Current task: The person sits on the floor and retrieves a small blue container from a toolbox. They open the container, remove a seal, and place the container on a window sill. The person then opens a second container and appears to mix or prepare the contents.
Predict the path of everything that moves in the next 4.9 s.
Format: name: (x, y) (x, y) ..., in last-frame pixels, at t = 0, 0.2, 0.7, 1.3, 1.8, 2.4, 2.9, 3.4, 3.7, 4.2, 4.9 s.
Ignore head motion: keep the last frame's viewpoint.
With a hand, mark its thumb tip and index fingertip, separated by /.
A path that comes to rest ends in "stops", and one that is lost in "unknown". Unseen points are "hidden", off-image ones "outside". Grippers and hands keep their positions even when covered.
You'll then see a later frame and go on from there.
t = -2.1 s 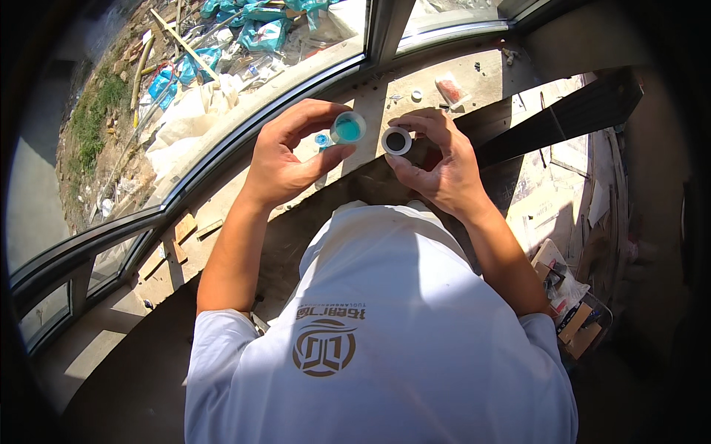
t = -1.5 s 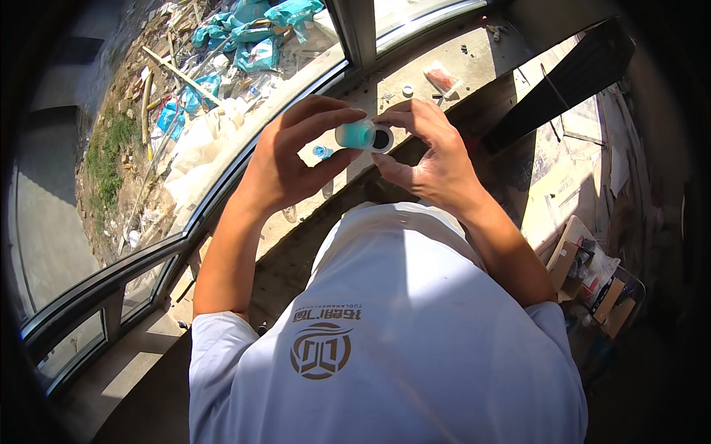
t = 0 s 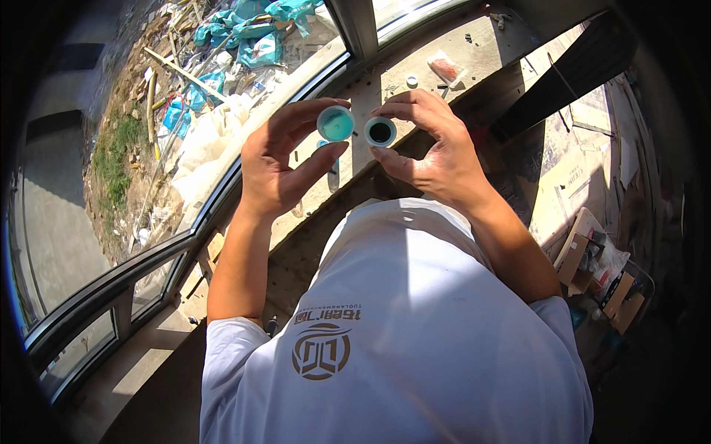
translucent plastic measuring cup: hidden (333, 124) (336, 123) (352, 121) (358, 124) (359, 127) (330, 124) (300, 132) (292, 136) (299, 137) (311, 151)
small white container with black core: (380, 131) (383, 128) (385, 126) (388, 128) (389, 129) (387, 133) (389, 134) (387, 132) (384, 128) (391, 129) (404, 130)
right hand: (381, 151)/(381, 118) (385, 148)/(384, 117) (387, 149)/(385, 112) (389, 151)/(389, 115) (391, 149)/(391, 114) (387, 154)/(388, 118) (390, 156)/(391, 121) (387, 154)/(388, 117) (386, 149)/(384, 113) (393, 148)/(391, 116) (403, 148)/(403, 114)

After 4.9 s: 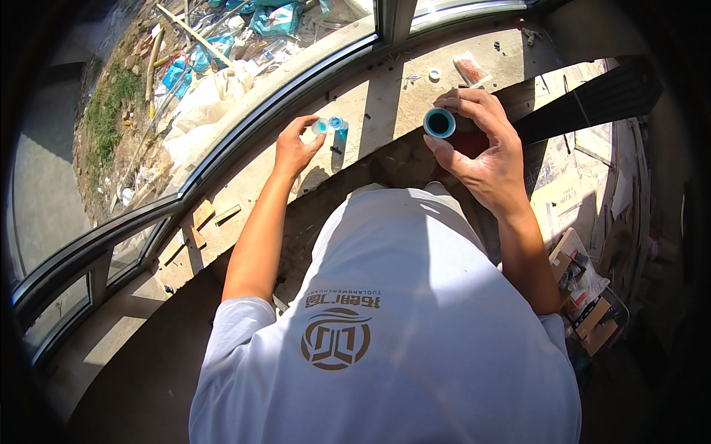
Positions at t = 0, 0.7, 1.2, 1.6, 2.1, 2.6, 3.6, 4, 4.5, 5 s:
translucent plastic measuring cup: (320, 127) (324, 124) (326, 122) (329, 123) (326, 121) (361, 119) (427, 128) (424, 131) (426, 132) (413, 125)
left hand: (324, 134)/(316, 120) (325, 131)/(322, 116) (328, 130)/(326, 113) (329, 131)/(329, 114) (326, 130)/(323, 113) (365, 137)/(355, 111) (425, 148)/(424, 111) (425, 150)/(422, 114) (427, 154)/(423, 117) (417, 147)/(408, 110)
right hand: (434, 140)/(442, 107) (442, 146)/(451, 113) (445, 148)/(453, 114) (443, 146)/(452, 113) (439, 145)/(448, 113) (434, 141)/(439, 109) (461, 138)/(445, 102) (458, 141)/(435, 112) (454, 143)/(425, 115) (441, 134)/(424, 96)

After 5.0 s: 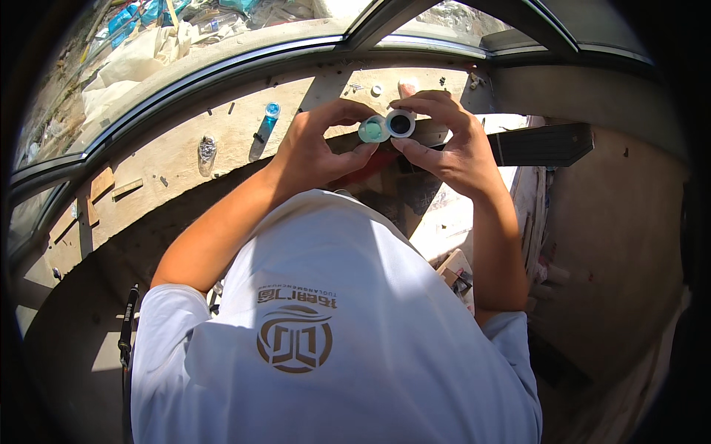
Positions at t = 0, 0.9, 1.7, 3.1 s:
translucent plastic measuring cup: (373, 130) (257, 111) (262, 108) (246, 122)
small white container with black core: (400, 123) (387, 147) stops
left hand: (370, 151)/(374, 115) (259, 121)/(255, 104) (261, 117)/(266, 100) (250, 126)/(244, 112)
right hand: (402, 144)/(398, 107) (380, 164)/(384, 137) stops

